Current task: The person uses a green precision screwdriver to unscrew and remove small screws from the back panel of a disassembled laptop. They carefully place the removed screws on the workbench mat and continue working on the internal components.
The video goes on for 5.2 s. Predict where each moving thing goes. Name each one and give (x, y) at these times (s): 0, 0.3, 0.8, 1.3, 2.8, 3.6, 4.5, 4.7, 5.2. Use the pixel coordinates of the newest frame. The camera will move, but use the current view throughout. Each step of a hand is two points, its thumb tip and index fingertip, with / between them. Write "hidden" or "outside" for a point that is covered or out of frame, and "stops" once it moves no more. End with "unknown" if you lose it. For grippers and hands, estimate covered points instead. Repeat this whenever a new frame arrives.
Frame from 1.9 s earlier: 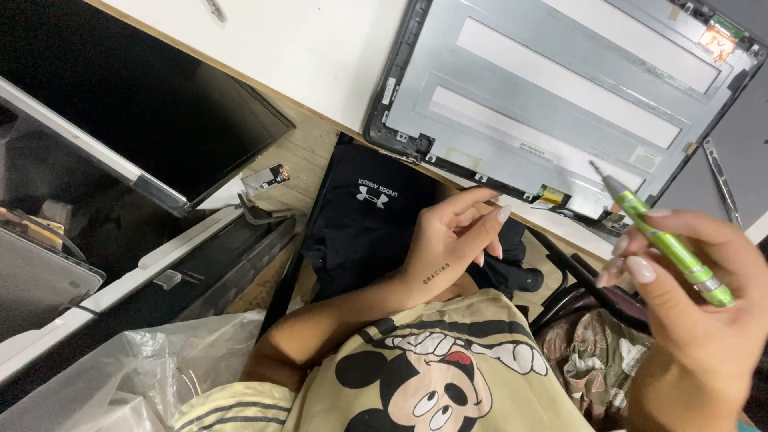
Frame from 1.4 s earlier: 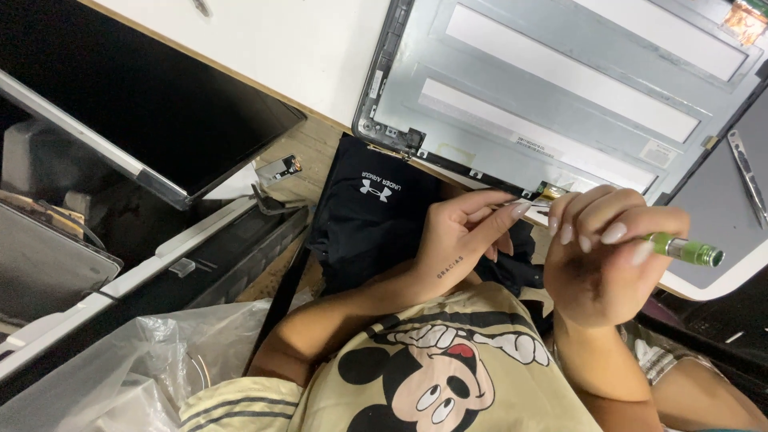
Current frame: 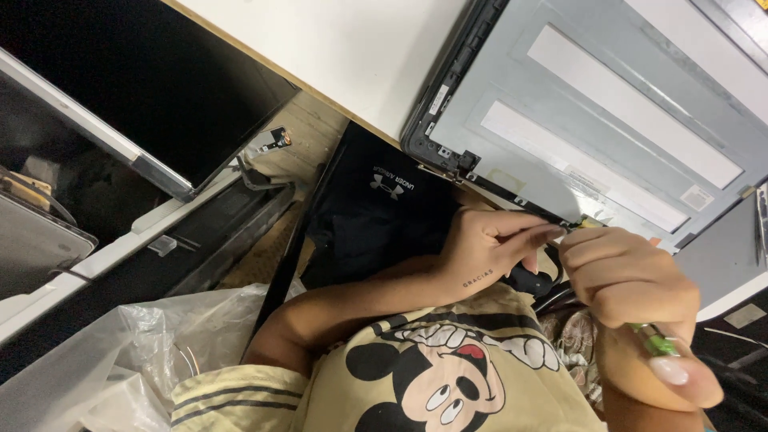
green precision screwdriver: (630, 314) (653, 286) (658, 290) (664, 294) (674, 327) (679, 325) (689, 300) (697, 307) (672, 295)
left hand: (555, 235)/(560, 235) (557, 263)/(557, 252) (719, 372)/(767, 376) (685, 361)/(718, 359) (672, 332)/(679, 352) (680, 356)/(727, 360) (705, 346)/(750, 336) (701, 354)/(754, 331) (654, 323)/(664, 312)
right hand: (643, 357)/(630, 328) (697, 327)/(645, 297) (730, 328)/(673, 286) (649, 277)/(627, 250) (687, 324)/(673, 286) (654, 294)/(671, 280) (653, 287)/(662, 273) (674, 288)/(671, 270) (629, 273)/(649, 270)

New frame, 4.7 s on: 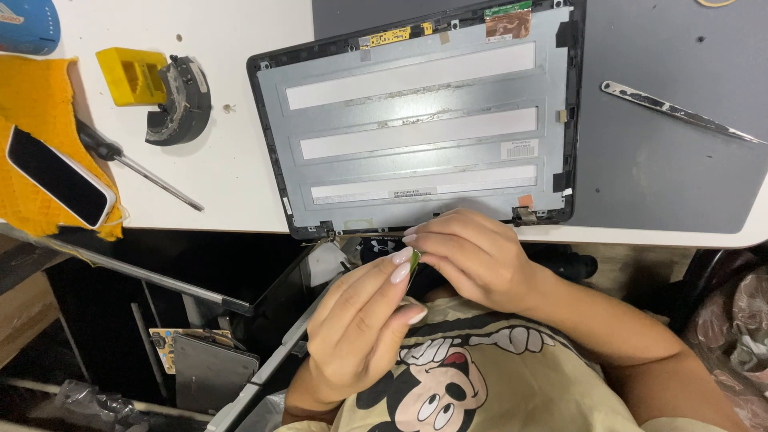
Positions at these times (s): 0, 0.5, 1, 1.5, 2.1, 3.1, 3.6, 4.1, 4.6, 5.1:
green precision screwdriver: (412, 264) (398, 263) (408, 263) (419, 255) (451, 241) (431, 262) (459, 261) (569, 245) (680, 218) outside
left hand: (411, 300)/(402, 271) (403, 288)/(366, 281) (432, 308)/(393, 289) (420, 285)/(412, 272) (401, 250)/(394, 248) (371, 242)/(383, 245) (374, 239)/(385, 248) (382, 244)/(395, 248) (491, 261)/(482, 257) (651, 86)/(664, 119)
right hand: (420, 253)/(411, 242) (452, 247)/(459, 238) (422, 245)/(415, 234) (429, 255)/(410, 223) (448, 246)/(432, 227) (414, 268)/(428, 247) (453, 269)/(456, 250) (540, 255)/(575, 234) (640, 221)/(686, 200) outside

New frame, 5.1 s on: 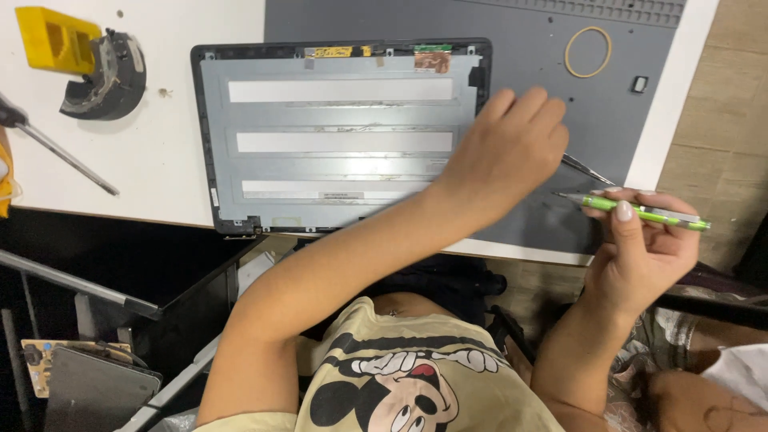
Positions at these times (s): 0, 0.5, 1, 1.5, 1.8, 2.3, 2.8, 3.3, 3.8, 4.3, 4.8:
green precision screwdriver: (634, 210) (633, 206) (676, 162) (712, 118) (737, 11) outside outside (732, 40) (656, 179) (574, 231) (540, 277)
tiny dark metal screw: hidden hidden hidden hidden hidden outside outside (632, 24) (560, 164) (476, 232) (436, 261)
left hand: (530, 129)/(538, 155) (556, 113)/(572, 90) (448, 165)/(452, 166) (411, 171)/(414, 170) (405, 165)/(410, 167) (399, 158)/(407, 156) (397, 155)/(407, 159) (401, 164)/(408, 167) (480, 190)/(470, 172) (467, 235)/(459, 215) (416, 264)/(404, 254)
right hand: (621, 203)/(645, 201) (623, 201)/(645, 199) (671, 152)/(684, 155) (717, 117)/(715, 112) (751, 6)/(751, 11) outside outside outside/(753, 34) (700, 183)/(675, 169) (612, 232)/(585, 219) (568, 293)/(561, 268)

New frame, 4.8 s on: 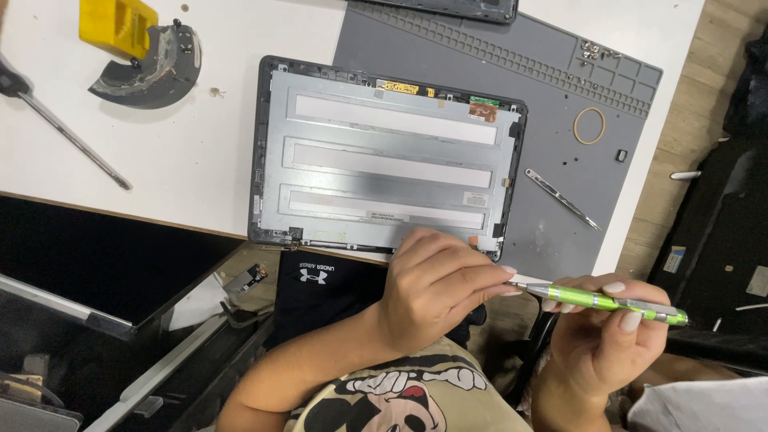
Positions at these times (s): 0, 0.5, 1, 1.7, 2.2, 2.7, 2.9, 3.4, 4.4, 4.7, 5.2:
green precision screwdriver: (598, 301) (591, 316) (578, 316) (523, 293) (465, 275) (457, 269) (458, 266) stops
tiny dark metal screw: (511, 283) (499, 292) (493, 289) (450, 267) (406, 256) stops
left hand: (514, 283)/(507, 274) (502, 292)/(490, 286) (498, 289)/(488, 281) (401, 252)/(395, 249) (381, 253)/(378, 244) (371, 251)/(370, 243) (366, 250)/(369, 247) (363, 251)/(373, 254) (375, 243)/(375, 253) stops
right hand: (629, 314)/(611, 294) (617, 329)/(603, 308) (552, 316)/(562, 301) (501, 292)/(512, 281) (443, 274)/(457, 265) (439, 268)/(450, 261) stops

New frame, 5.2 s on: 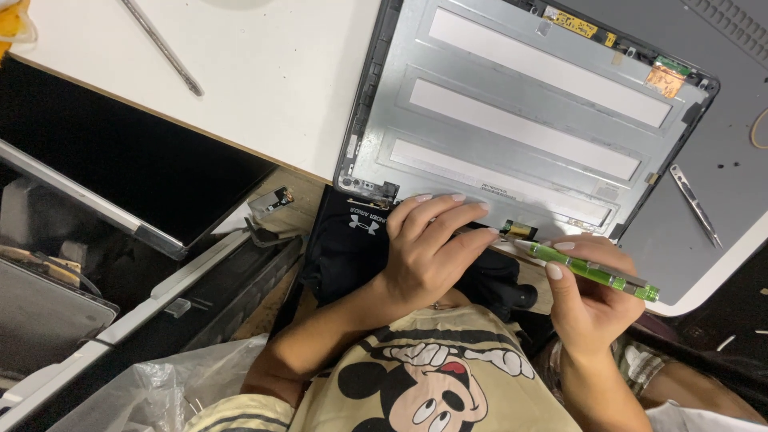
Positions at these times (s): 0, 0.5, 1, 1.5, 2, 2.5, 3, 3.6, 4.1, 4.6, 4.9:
green precision screwdriver: (582, 268) (579, 270) (606, 276) (619, 282) (650, 291) (639, 296) (617, 309) (609, 317) (611, 312) (613, 306) (608, 298)
tiny dark metal screw: (499, 236) (499, 234) (505, 248) (539, 292) (562, 291) (549, 284) (536, 291) (531, 289) (533, 288) (532, 284) (527, 258)
left hand: (497, 223)/(493, 236) (498, 224)/(494, 233) (505, 248)/(494, 249) (520, 294)/(511, 288) (520, 291)/(521, 291) (520, 280)/(526, 288) (537, 292)/(540, 281) (532, 290)/(538, 284) (530, 290)/(535, 283) (530, 288)/(534, 277) (513, 256)/(512, 255)
right hand: (554, 260)/(571, 253) (553, 263)/(569, 256) (585, 274)/(597, 266) (619, 289)/(600, 275) (647, 294)/(631, 280) (623, 296)/(617, 282) (596, 309)/(597, 294) (574, 314)/(587, 299) (581, 305)/(587, 295) (587, 301)/(588, 289) (577, 291)/(584, 276)

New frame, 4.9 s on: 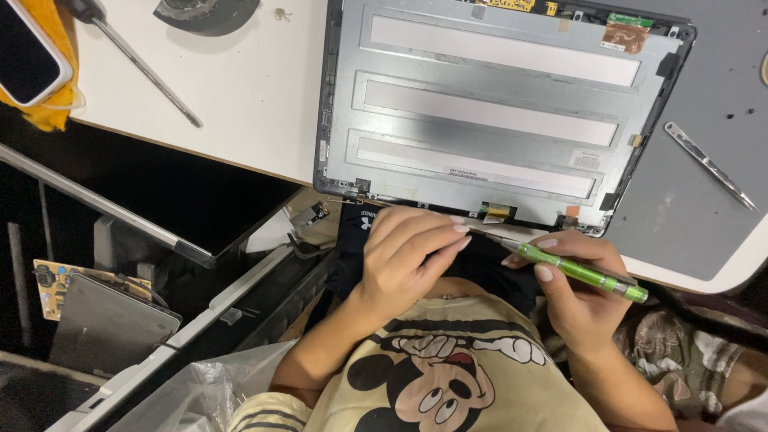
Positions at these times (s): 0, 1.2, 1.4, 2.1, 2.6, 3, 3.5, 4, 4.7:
green precision screwdriver: (574, 269) (525, 246) (524, 247) (510, 250) (516, 253) (504, 256) (511, 244) (555, 251) (552, 247)
left hand: (468, 235)/(462, 233) (419, 218)/(434, 210) (420, 217)/(433, 211) (414, 218)/(426, 211) (410, 221)/(422, 221) (406, 220)/(415, 226) (421, 216)/(428, 220) (438, 220)/(438, 216) (417, 236)/(394, 234)
right hand: (541, 265)/(549, 249) (496, 239)/(513, 228) (495, 237)/(511, 228) (472, 237)/(487, 228) (465, 239)/(504, 230) (484, 251)/(501, 242) (482, 234)/(526, 231) (529, 236)/(575, 242) (526, 233)/(564, 235)

